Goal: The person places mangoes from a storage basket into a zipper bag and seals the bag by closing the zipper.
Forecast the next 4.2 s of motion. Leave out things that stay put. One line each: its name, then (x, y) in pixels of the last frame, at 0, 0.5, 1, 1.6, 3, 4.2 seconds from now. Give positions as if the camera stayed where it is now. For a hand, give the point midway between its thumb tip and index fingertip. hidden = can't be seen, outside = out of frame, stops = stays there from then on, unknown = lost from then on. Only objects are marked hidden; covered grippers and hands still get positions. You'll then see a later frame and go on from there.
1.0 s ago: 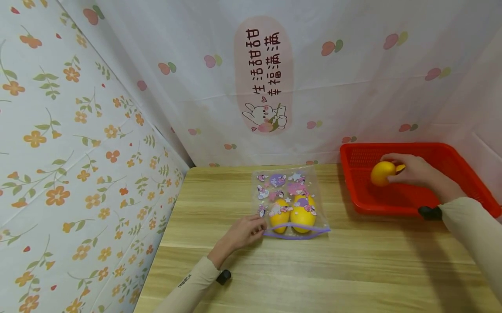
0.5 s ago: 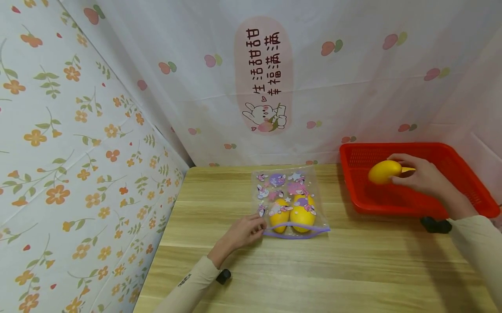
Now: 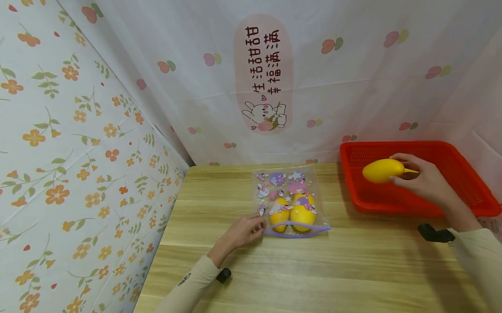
yellow mango: (383, 170) (369, 174) (349, 185) (340, 201) (316, 244) (296, 240)
right hand: (395, 169) (381, 173) (362, 184) (351, 199) (328, 238) (310, 244)

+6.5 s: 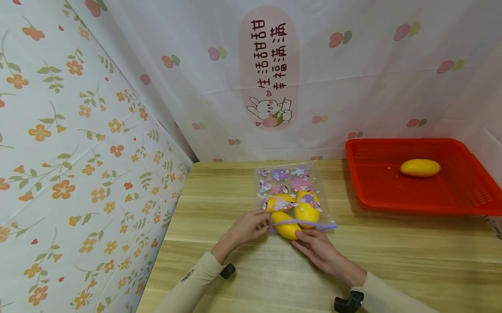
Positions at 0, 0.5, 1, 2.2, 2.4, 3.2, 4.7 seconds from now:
yellow mango: (286, 226) (286, 226) (283, 224) (280, 219) (279, 216) (277, 212) (280, 212)
right hand: (300, 232) (300, 234) (295, 232) (291, 228) (289, 226) (288, 227) (338, 238)

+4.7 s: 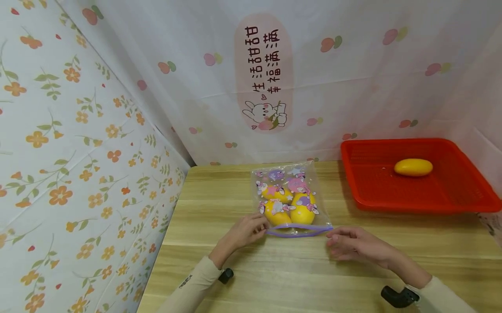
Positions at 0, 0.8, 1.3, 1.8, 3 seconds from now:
right hand: (334, 238) (353, 219) (364, 209) (370, 202) (392, 183)

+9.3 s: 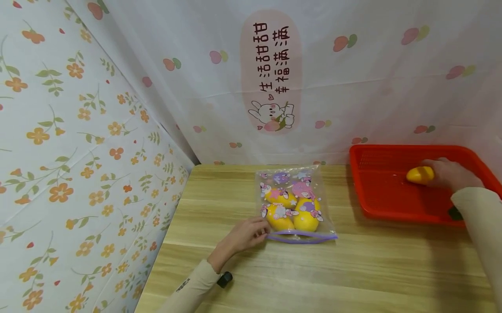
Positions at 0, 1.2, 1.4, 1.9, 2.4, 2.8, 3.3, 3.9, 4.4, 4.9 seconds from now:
yellow mango: (422, 176) (419, 177) (418, 177) (422, 177) (422, 173) (418, 175) (415, 175) (419, 180) (410, 182) (396, 184)
right hand: (428, 176) (420, 178) (419, 177) (426, 177) (423, 174) (423, 172) (426, 173) (434, 177) (427, 180) (412, 184)

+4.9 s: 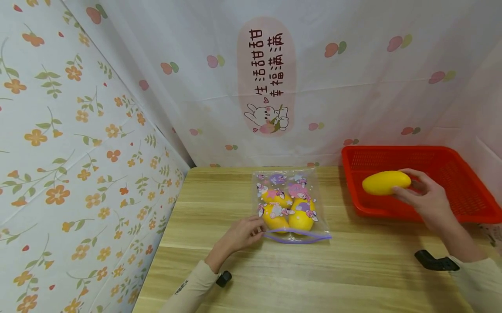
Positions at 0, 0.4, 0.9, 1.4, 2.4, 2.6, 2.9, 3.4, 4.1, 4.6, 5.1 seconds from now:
yellow mango: (387, 183) (379, 188) (365, 195) (349, 207) (321, 243) (319, 244) (310, 246) (298, 243) (289, 241) (286, 240) (285, 239)
right hand: (401, 182) (393, 187) (379, 193) (362, 206) (334, 238) (330, 241) (323, 244) (312, 243) (303, 242) stops

